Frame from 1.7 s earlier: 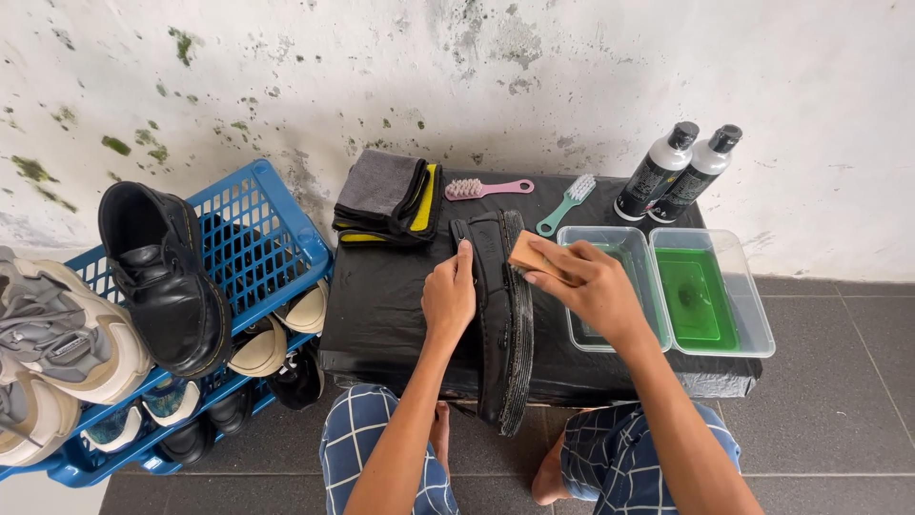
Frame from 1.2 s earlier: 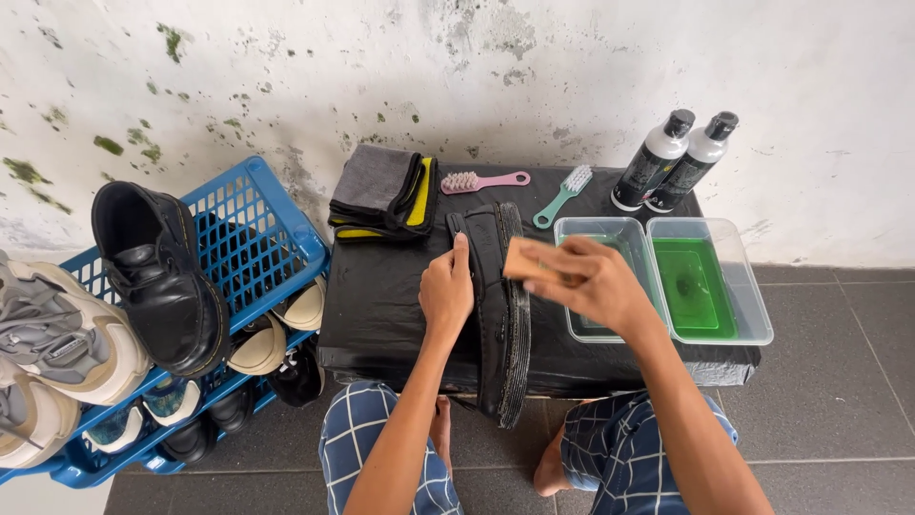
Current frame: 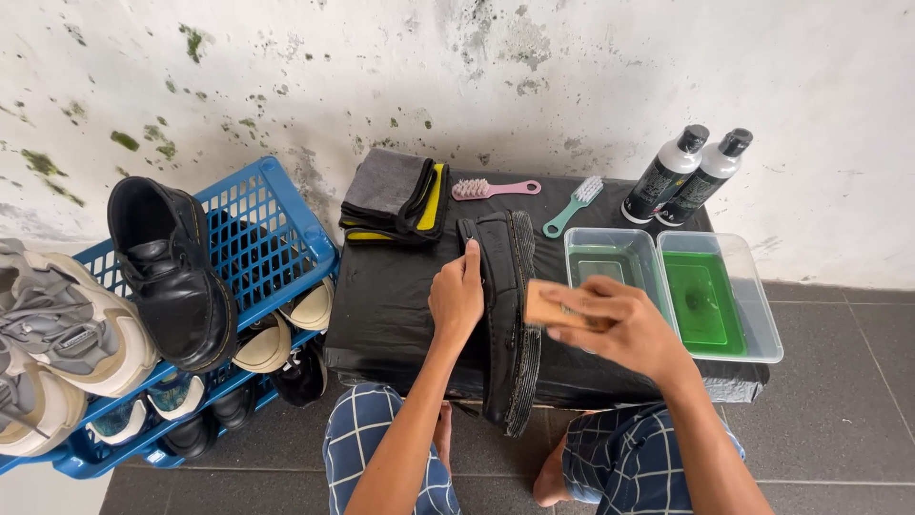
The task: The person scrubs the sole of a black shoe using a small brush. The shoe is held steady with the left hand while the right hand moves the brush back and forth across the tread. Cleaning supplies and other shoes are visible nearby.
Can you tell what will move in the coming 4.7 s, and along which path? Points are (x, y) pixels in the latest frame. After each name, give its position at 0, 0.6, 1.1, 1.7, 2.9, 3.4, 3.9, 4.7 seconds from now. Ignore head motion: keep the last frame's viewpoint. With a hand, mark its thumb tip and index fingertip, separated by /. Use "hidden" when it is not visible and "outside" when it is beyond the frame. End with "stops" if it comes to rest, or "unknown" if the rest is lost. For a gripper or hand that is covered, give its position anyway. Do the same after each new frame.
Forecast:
wooden scrub brush: (562, 308) (564, 296) (559, 322) (559, 341) (556, 361) (552, 368) (545, 392) (542, 363)
right hand: (555, 335)/(544, 294) (554, 324)/(548, 286) (553, 350)/(549, 325) (550, 369)/(549, 347) (542, 389)/(537, 346) (538, 398)/(534, 354) (537, 424)/(531, 384) (534, 390)/(530, 353)

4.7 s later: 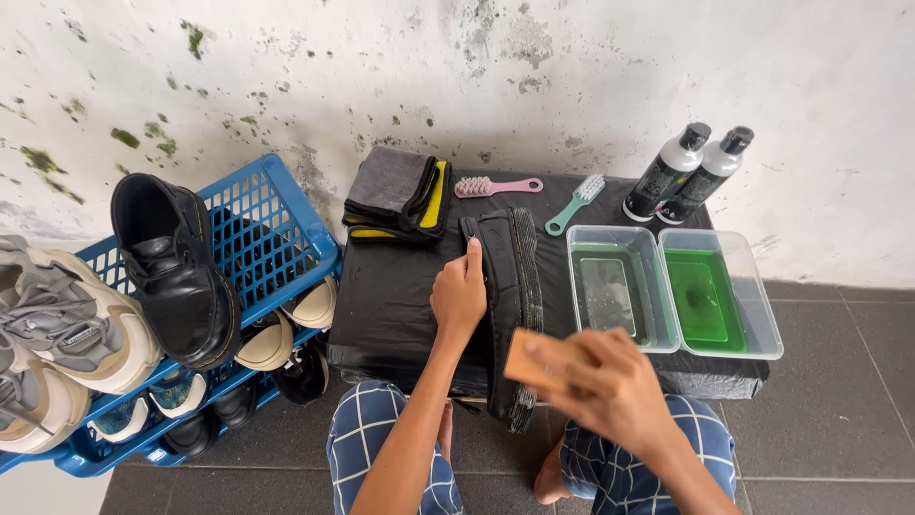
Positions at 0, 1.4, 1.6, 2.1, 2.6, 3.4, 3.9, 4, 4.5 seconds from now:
wooden scrub brush: (545, 363) (539, 243) (546, 280) (534, 215) (544, 264) (552, 419) (592, 342) (578, 301) (559, 348)
right hand: (537, 390)/(533, 353) (527, 258)/(528, 220) (539, 304)/(529, 266) (521, 227)/(534, 194) (534, 285)/(534, 246) (547, 450)/(530, 407) (578, 369)/(588, 318) (568, 325)/(570, 275) (549, 373)/(543, 330)

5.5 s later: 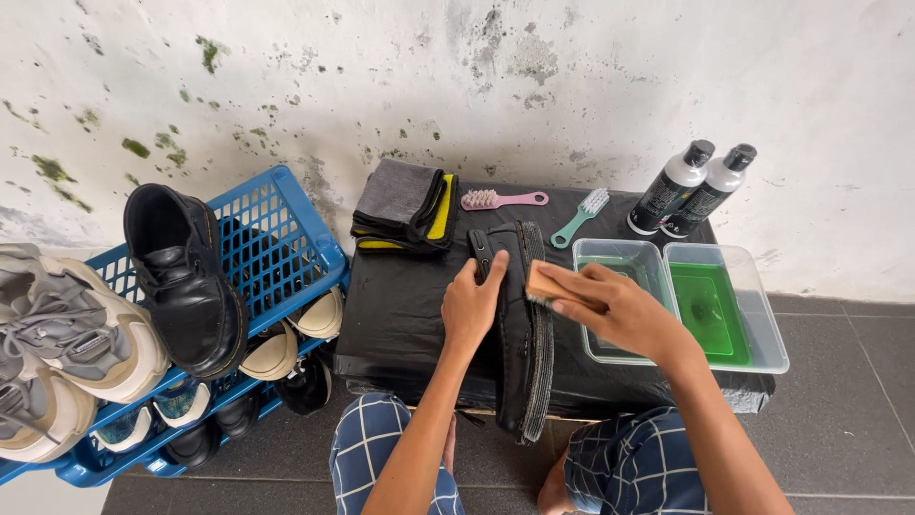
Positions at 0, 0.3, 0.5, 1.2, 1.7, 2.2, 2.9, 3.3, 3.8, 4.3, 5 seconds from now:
wooden scrub brush: (560, 288) (544, 229) (539, 217) (560, 289) (571, 376) (554, 444) (586, 456) (613, 435) (621, 428) (621, 426) (581, 291)
left hand: (499, 255)/(494, 282) (509, 260)/(499, 278) (504, 260)/(501, 287) (496, 257)/(489, 295) (499, 260)/(490, 296) (496, 258)/(491, 297) (497, 264)/(486, 298) (531, 305)/(481, 271) (557, 295)/(501, 248) (551, 297)/(500, 245) (506, 265)/(481, 243)
right hand: (559, 306)/(541, 266) (537, 245)/(533, 211) (535, 227)/(534, 199) (550, 305)/(539, 268) (559, 403)/(548, 363) (554, 475)/(534, 441) (572, 487)/(576, 429) (598, 466)/(612, 404) (608, 459)/(626, 401) (609, 457)/(627, 399) (582, 313)/(578, 269)

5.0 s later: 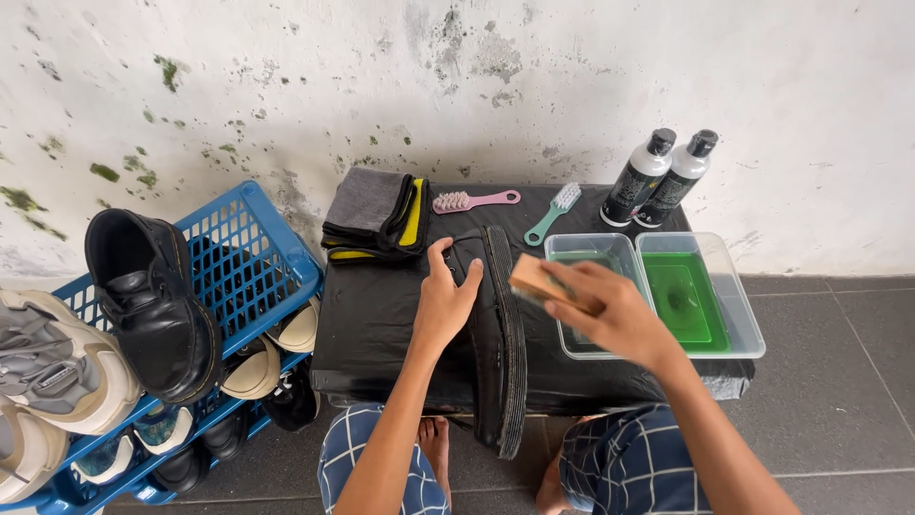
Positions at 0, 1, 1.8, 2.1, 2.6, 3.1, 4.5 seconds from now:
wooden scrub brush: (545, 285) (520, 232) (525, 251) (538, 282) (527, 280) (520, 266) (522, 272)
left hand: (472, 263)/(448, 243) (457, 260)/(452, 239) (453, 263)/(449, 243) (459, 259)/(453, 239) stops
right hand: (547, 307)/(541, 263) (521, 258)/(516, 220) (530, 281)/(521, 239) (544, 309)/(527, 268) (533, 306)/(516, 266) (521, 299)/(511, 253) (523, 305)/(512, 259)

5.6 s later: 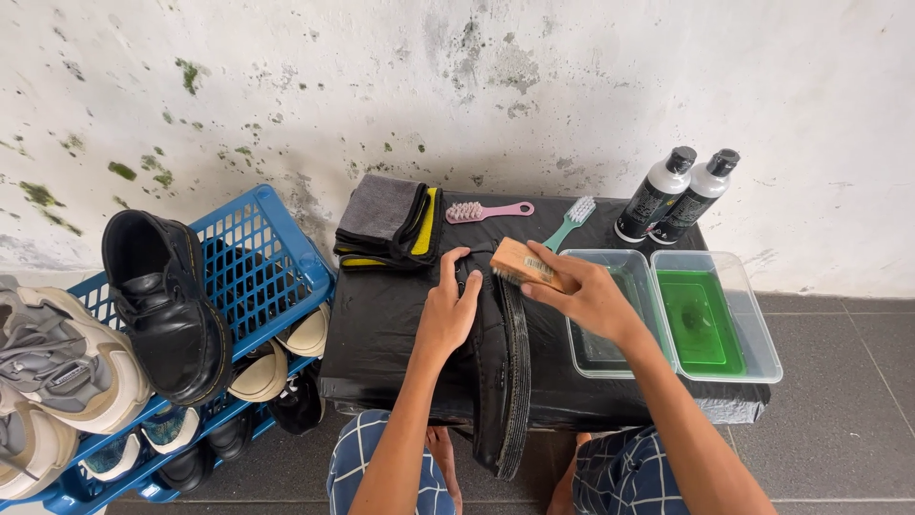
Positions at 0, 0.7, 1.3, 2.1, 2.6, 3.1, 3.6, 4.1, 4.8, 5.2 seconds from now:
wooden scrub brush: (528, 267) (534, 297) (539, 273) (526, 274) (521, 252) (521, 253) (519, 245) (522, 246) (532, 259) (535, 233)
right hand: (532, 299)/(535, 250) (539, 321)/(525, 273) (541, 296)/(531, 257) (529, 298)/(520, 260) (520, 274)/(519, 234) (522, 275)/(518, 239) (520, 265)/(519, 228) (526, 271)/(523, 232) (534, 287)/(529, 247) (530, 252)/(533, 216)

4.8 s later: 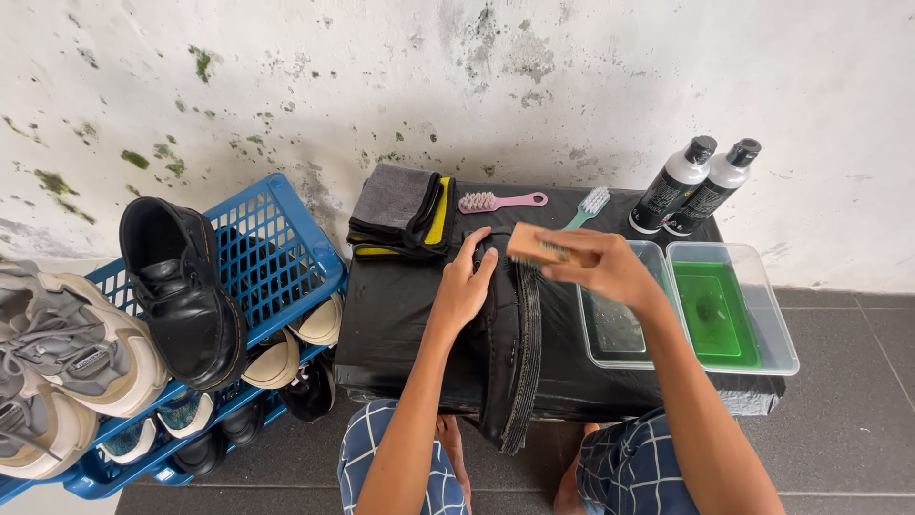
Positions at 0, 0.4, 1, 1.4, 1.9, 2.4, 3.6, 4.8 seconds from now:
wooden scrub brush: (546, 249) (550, 223) (549, 242) (547, 233) (551, 232) (554, 247) (543, 241) (542, 234)
left hand: (489, 251)/(489, 231) (496, 252)/(465, 233) (491, 251)/(479, 288) (490, 252)/(480, 288) (490, 256)/(478, 297) (487, 255)/(478, 298) (494, 254)/(468, 261) (486, 261)/(460, 263)
right hand: (548, 276)/(544, 236) (545, 242)/(549, 205) (547, 271)/(545, 228) (544, 259)/(545, 219) (548, 255)/(551, 217) (554, 275)/(552, 234) (541, 268)/(545, 227) (539, 260)/(540, 219)

